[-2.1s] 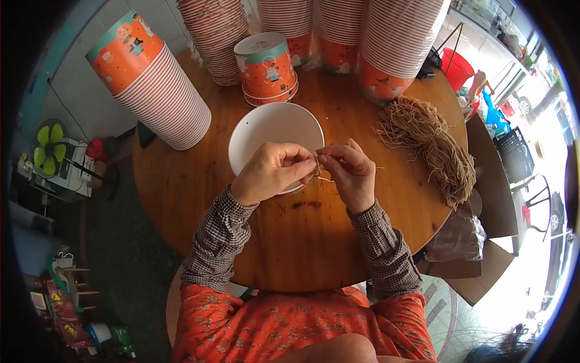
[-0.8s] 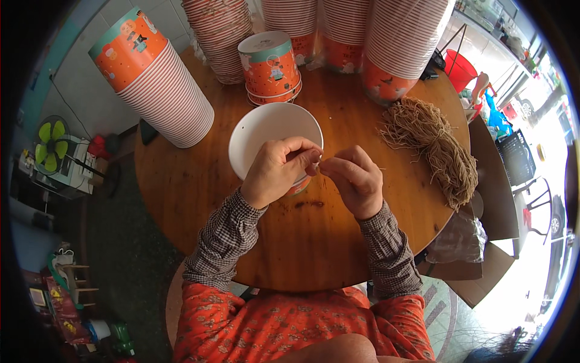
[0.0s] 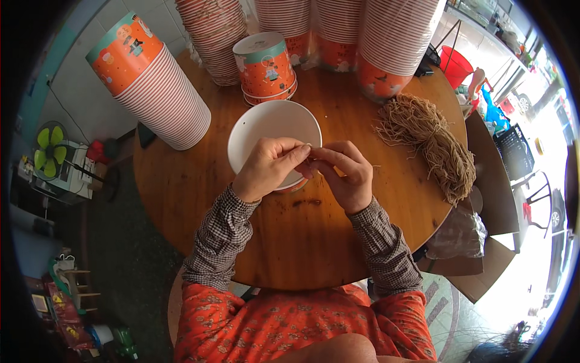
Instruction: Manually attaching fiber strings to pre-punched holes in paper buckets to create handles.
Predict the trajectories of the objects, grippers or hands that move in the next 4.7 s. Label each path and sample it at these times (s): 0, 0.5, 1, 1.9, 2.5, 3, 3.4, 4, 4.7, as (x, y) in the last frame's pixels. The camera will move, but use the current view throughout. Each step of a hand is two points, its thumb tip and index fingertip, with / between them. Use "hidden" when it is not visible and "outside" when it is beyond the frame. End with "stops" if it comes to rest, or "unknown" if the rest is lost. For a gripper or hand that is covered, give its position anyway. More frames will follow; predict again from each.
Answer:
tan fiber string: (311, 154) (318, 173) (320, 170) (322, 167) (328, 174) (323, 177) (324, 175) (316, 158) (314, 163)
left hand: (307, 146)/(314, 154) (312, 159)/(312, 161) (313, 152)/(313, 152) (309, 152)/(308, 155) (314, 157)/(316, 156) (309, 154)/(313, 152) (317, 164)/(318, 165) (310, 157)/(310, 156) (310, 163)/(307, 161)
right hand: (314, 166)/(316, 149) (328, 153)/(330, 148) (326, 156)/(328, 151) (327, 155)/(331, 151) (322, 165)/(326, 160) (318, 166)/(320, 162) (318, 162)/(320, 155) (315, 160)/(314, 158) (318, 160)/(320, 164)

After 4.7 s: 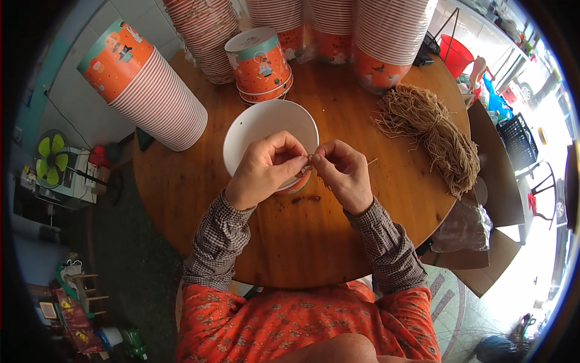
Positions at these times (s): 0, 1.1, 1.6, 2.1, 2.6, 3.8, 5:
tan fiber string: (310, 160) (310, 157) (309, 159) (305, 160) (312, 155) (330, 171) (320, 153)
left hand: (305, 160)/(303, 158) (304, 160)/(305, 156) (302, 155)/(301, 152) (300, 151)/(305, 154) (305, 153)/(309, 154) (300, 144)/(301, 149) (309, 156)/(308, 158)
right hand: (314, 157)/(316, 160) (314, 160)/(318, 155) (313, 162)/(316, 154) (310, 162)/(316, 152) (316, 158)/(319, 153) (331, 151)/(325, 156) (330, 150)/(326, 152)

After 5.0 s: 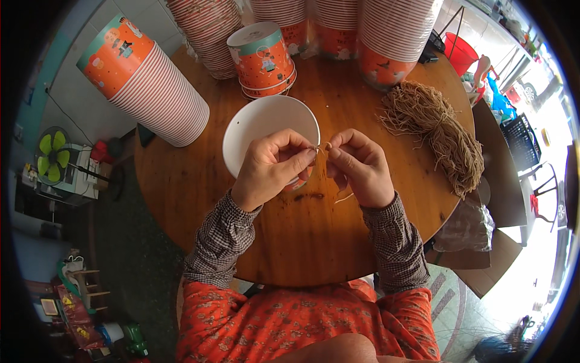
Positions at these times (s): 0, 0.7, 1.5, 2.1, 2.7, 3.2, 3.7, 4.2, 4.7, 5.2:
tan fiber string: (324, 150) (319, 168) (319, 183) stops
left hand: (313, 153)/(312, 155) (303, 143)/(305, 148) (311, 152)/(313, 153) (314, 154)/(314, 155) (305, 146)/(308, 152) (305, 144)/(309, 147) (309, 148)/(308, 150) (312, 152)/(311, 154) (304, 143)/(307, 148) (310, 150)/(310, 153)
right hand: (334, 147)/(330, 150) (318, 159)/(325, 154) (318, 158)/(319, 150) (328, 150)/(331, 146) (344, 138)/(346, 136) (324, 153)/(323, 148) (322, 155)/(325, 151) (325, 156)/(330, 150) (341, 141)/(343, 139) (325, 152)/(327, 149)

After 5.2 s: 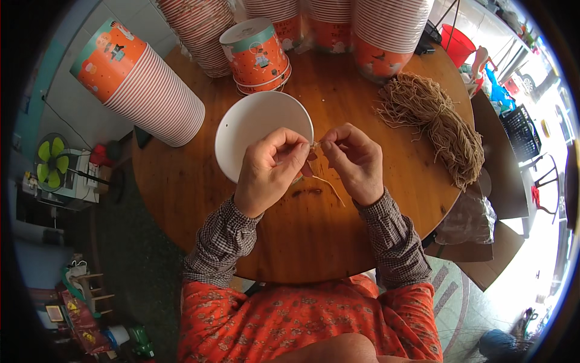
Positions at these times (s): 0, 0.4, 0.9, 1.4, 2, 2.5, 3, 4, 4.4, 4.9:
tan fiber string: (314, 176) (313, 175) (311, 174) (310, 174) (313, 174) (313, 174) (312, 176) (316, 188) stops
left hand: (305, 144)/(306, 147) (305, 146)/(310, 150) (307, 145)/(310, 147) (307, 145)/(308, 148) (305, 145)/(308, 151) (301, 143)/(304, 147) (308, 151)/(311, 149) (313, 159)/(313, 160) (310, 152)/(307, 155) (312, 151)/(315, 156)
right hand: (321, 146)/(323, 143) (324, 141)/(324, 140) (327, 143)/(329, 134) (320, 149)/(324, 142) (332, 136)/(339, 136) (336, 133)/(337, 118) (324, 146)/(324, 141) (324, 142)/(322, 159) (331, 137)/(328, 145) (323, 141)/(321, 153)

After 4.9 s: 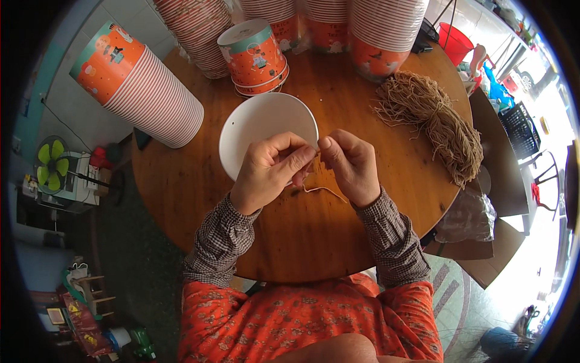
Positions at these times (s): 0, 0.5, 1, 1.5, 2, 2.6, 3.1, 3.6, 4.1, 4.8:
orange paper bucket with white interior: (269, 141) (270, 140) (268, 141) (270, 142) (268, 143) (306, 158) (295, 131) (290, 122) (283, 107) (273, 110)
tan fiber string: (311, 189) (310, 185) (319, 180) (324, 174) (337, 140) (375, 99) (337, 133) (326, 136) (327, 116) (283, 130)
left hand: (309, 150)/(312, 154) (309, 155)/(309, 156) (311, 157)/(310, 152) (310, 158)/(309, 154) (298, 168)/(293, 167) (257, 160)/(263, 153) (267, 163)/(275, 151) (307, 142)/(345, 148) (304, 135)/(310, 151) (307, 143)/(299, 145)
right hand: (320, 140)/(319, 152) (327, 134)/(324, 148) (328, 133)/(324, 152) (324, 132)/(329, 141) (343, 102)/(353, 98) (488, 66)/(469, 33) (387, 89)/(379, 89) (343, 125)/(341, 118) (357, 120)/(357, 111) (310, 155)/(313, 150)

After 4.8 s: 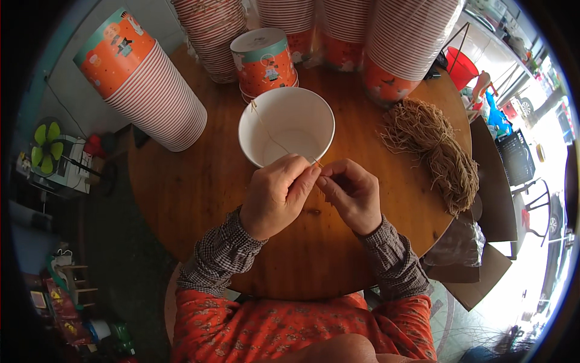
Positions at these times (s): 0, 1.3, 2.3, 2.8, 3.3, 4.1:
orange paper bucket with white interior: (286, 132) (291, 133) (301, 136) (306, 137) (295, 143) (287, 143)
tan fiber string: (295, 153) (315, 166) (318, 117) (331, 116) (331, 125) (325, 154)
left hand: (318, 171)/(310, 172) (313, 167)/(313, 165) (304, 160)/(300, 151) (310, 165)/(308, 157) (316, 173)/(316, 165) (295, 149)/(299, 145)
right hand: (318, 182)/(321, 177) (326, 171)/(325, 172) (332, 165)/(337, 163) (331, 165)/(336, 162) (325, 169)/(331, 162) (335, 161)/(339, 153)

